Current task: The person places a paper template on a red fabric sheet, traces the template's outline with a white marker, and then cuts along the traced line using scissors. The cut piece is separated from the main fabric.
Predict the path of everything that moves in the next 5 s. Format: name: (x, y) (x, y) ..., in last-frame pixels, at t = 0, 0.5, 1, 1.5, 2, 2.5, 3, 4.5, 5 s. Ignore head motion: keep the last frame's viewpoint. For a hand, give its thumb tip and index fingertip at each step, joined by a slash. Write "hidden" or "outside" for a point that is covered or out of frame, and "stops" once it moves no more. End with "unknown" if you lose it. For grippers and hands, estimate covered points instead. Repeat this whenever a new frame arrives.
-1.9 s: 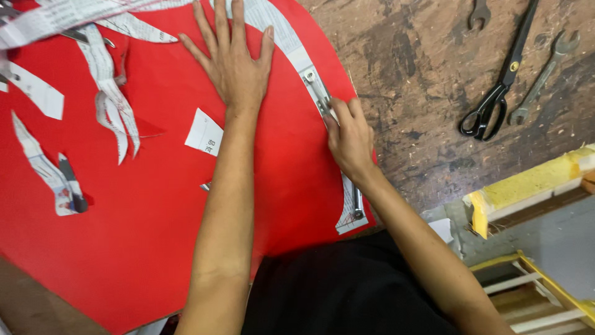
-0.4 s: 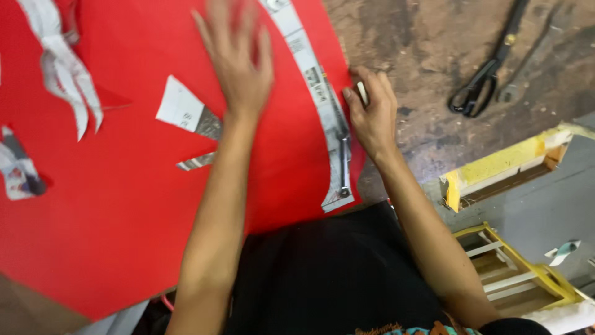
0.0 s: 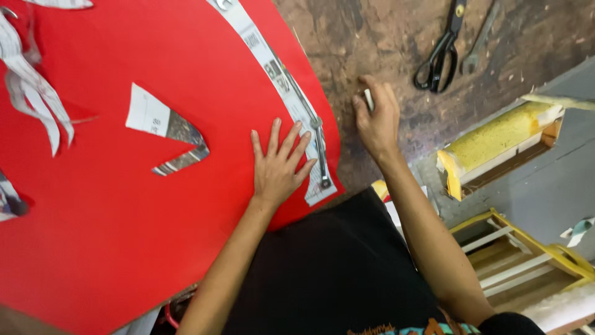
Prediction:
white marker: (369, 100) (335, 162) (331, 176) (344, 178) (347, 178) (339, 178) (342, 172) hidden (390, 15)
left hand: (315, 159)/(308, 130) (314, 179)/(312, 149) (311, 187)/(313, 156) (307, 197)/(312, 170) (304, 194)/(311, 170) (304, 191)/(311, 169) (305, 188)/(314, 169) (273, 67)/(244, 30) (268, 56)/(235, 18)
right hand: (357, 98)/(362, 78) (322, 167)/(325, 145) (321, 179)/(323, 157) (330, 181)/(338, 160) (335, 179)/(340, 161) (329, 179)/(333, 172) (331, 176)/(340, 172) unknown

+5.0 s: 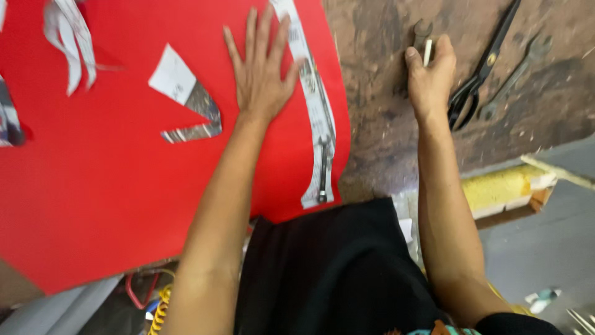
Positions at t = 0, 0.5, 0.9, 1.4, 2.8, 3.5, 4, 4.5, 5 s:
white marker: (428, 52) (369, 69) (311, 41) (320, 44) (360, 151) (335, 156) (365, 166) (352, 169) (360, 165)
silver combination wrench: (323, 169) (323, 169) (323, 169) (323, 169) (323, 169) (332, 165) (370, 178) (370, 192) (370, 192)
dark open-end wrench: (417, 51) (399, 88) stops
left hand: (305, 58)/(284, 14) (297, 38)/(271, 2) (295, 33)/outside (296, 33)/outside (318, 187)/(320, 161) (314, 176)/(314, 146) (318, 178)/(317, 135) stops
right hand: (407, 41)/(422, 41) (354, 61)/(365, 45) (297, 45)/(309, 17) (302, 49)/(309, 20) (344, 154)/(350, 143) (331, 162)/(341, 154) (357, 163)/(361, 155) (342, 170)/(346, 155) (330, 175)/(334, 147)

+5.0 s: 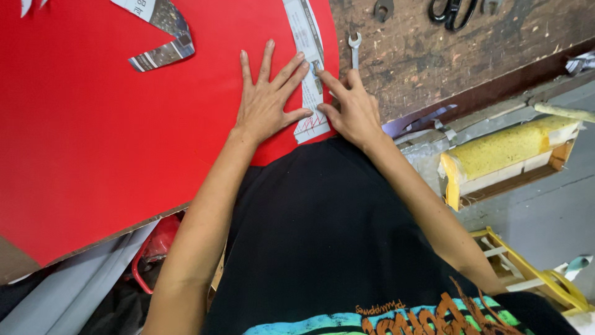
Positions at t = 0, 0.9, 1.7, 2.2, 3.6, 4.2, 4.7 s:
white marker: (353, 90) (367, 80) (377, 78) (367, 77) outside outside outside
silver combination wrench: (355, 58) (355, 58) (355, 58) (346, 73) (312, 84) stops
left hand: (312, 115)/(306, 61) (309, 89)/(294, 26) (310, 97)/(297, 25) (308, 99)/(300, 22) outside outside outside
right hand: (322, 108)/(323, 73) (350, 84)/(353, 57) (355, 82)/(371, 71) (349, 77)/(356, 80) outside outside outside

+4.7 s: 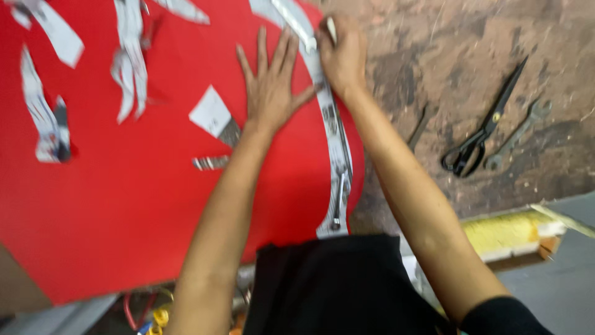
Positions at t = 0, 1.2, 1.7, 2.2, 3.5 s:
white marker: (332, 31) (338, 48) (334, 46) (335, 47) (420, 113)
dark open-end wrench: (420, 128) (420, 128) (420, 128) (420, 128) (411, 94)
left hand: (323, 89)/(292, 32) outside (401, 291)/(432, 278) (389, 296)/(426, 277) (321, 169)/(316, 143)
right hand: (314, 19)/(318, 11) (331, 42)/(331, 43) (330, 41)/(331, 42) (328, 41)/(329, 42) (406, 100)/(410, 103)

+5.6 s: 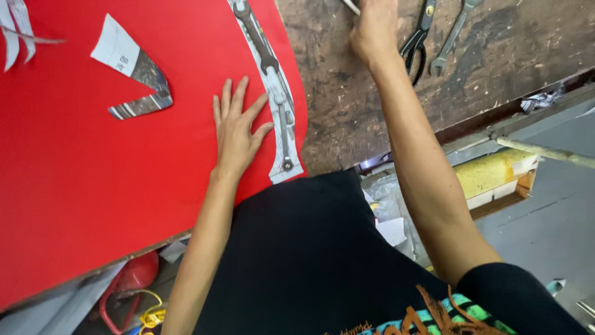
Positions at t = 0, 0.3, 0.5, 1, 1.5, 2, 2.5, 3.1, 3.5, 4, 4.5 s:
black tailor scissors: (420, 35) (420, 35) (420, 35) (396, 66) (405, 78) (340, 200) (325, 217) stops
left hand: (271, 127)/(265, 95) (275, 166)/(273, 126) (273, 179)/(277, 136) (273, 180)/(277, 140) (272, 179)/(278, 137) stops
right hand: (362, 15)/outside (412, 32)/(434, 8) (412, 50)/(437, 26) (404, 71)/(424, 49) (410, 59)/(407, 59) (352, 230)/(350, 222) (335, 249)/(331, 233) (335, 246)/(332, 228) stops

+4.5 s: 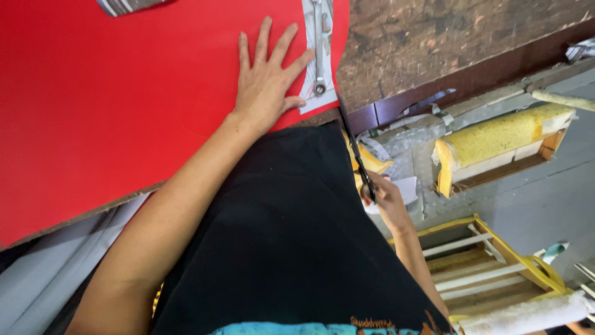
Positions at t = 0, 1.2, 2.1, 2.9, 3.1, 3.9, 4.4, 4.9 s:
black tailor scissors: (357, 154) (348, 144) (336, 127) (334, 112) (335, 109) (341, 93) (348, 75) (352, 65)
right hand: (363, 188)/(358, 172) (348, 176)/(343, 162) (331, 165)/(327, 152) (328, 152)/(323, 140) (329, 151)/(325, 139) (340, 133)/(333, 123) (351, 118)/(342, 110) (357, 109)/(348, 101)

